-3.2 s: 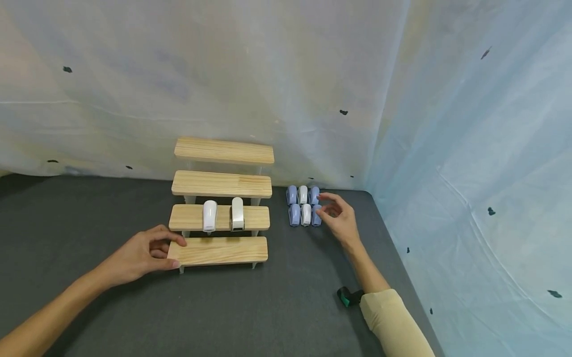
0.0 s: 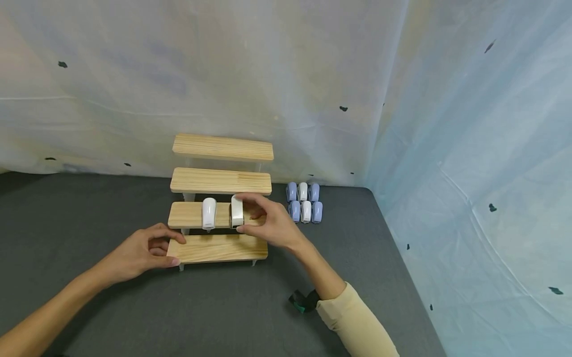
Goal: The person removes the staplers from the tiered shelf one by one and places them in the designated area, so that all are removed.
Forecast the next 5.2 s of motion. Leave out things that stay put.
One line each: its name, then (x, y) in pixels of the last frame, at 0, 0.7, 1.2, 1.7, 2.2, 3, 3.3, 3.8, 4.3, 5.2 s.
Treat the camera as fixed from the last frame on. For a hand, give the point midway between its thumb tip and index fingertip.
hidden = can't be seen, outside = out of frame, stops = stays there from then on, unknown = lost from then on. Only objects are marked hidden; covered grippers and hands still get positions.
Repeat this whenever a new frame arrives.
cream boxy mini stapler: (237, 211) (236, 215) (250, 216) (270, 216) (287, 220) (299, 224) (300, 228) (303, 228) stops
right hand: (232, 214) (231, 215) (245, 216) (265, 216) (283, 220) (295, 224) (297, 228) (298, 228) stops

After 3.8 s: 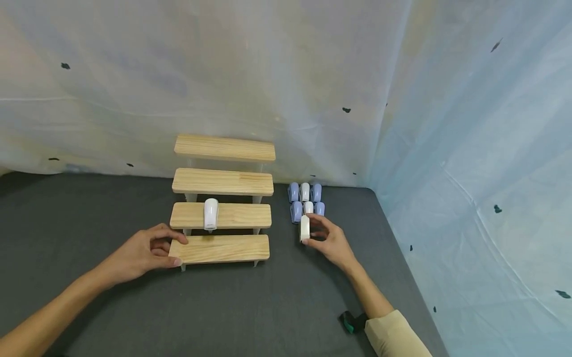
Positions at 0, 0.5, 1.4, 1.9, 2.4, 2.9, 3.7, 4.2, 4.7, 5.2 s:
right hand: (300, 229) (300, 231) (304, 230) (308, 220) (296, 217) (279, 211) (250, 211) (233, 211) (221, 210) (209, 212)

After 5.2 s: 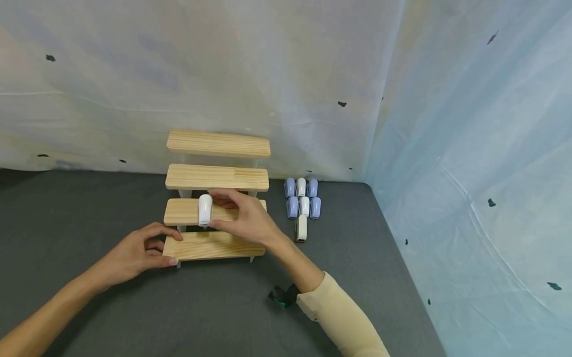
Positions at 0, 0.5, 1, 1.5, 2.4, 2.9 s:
white rounded mini stapler: (205, 209) (205, 210) (207, 211) (218, 212) (242, 211) (261, 211)
right hand: (203, 209) (197, 211) (199, 212) (212, 213) (237, 211) (255, 210)

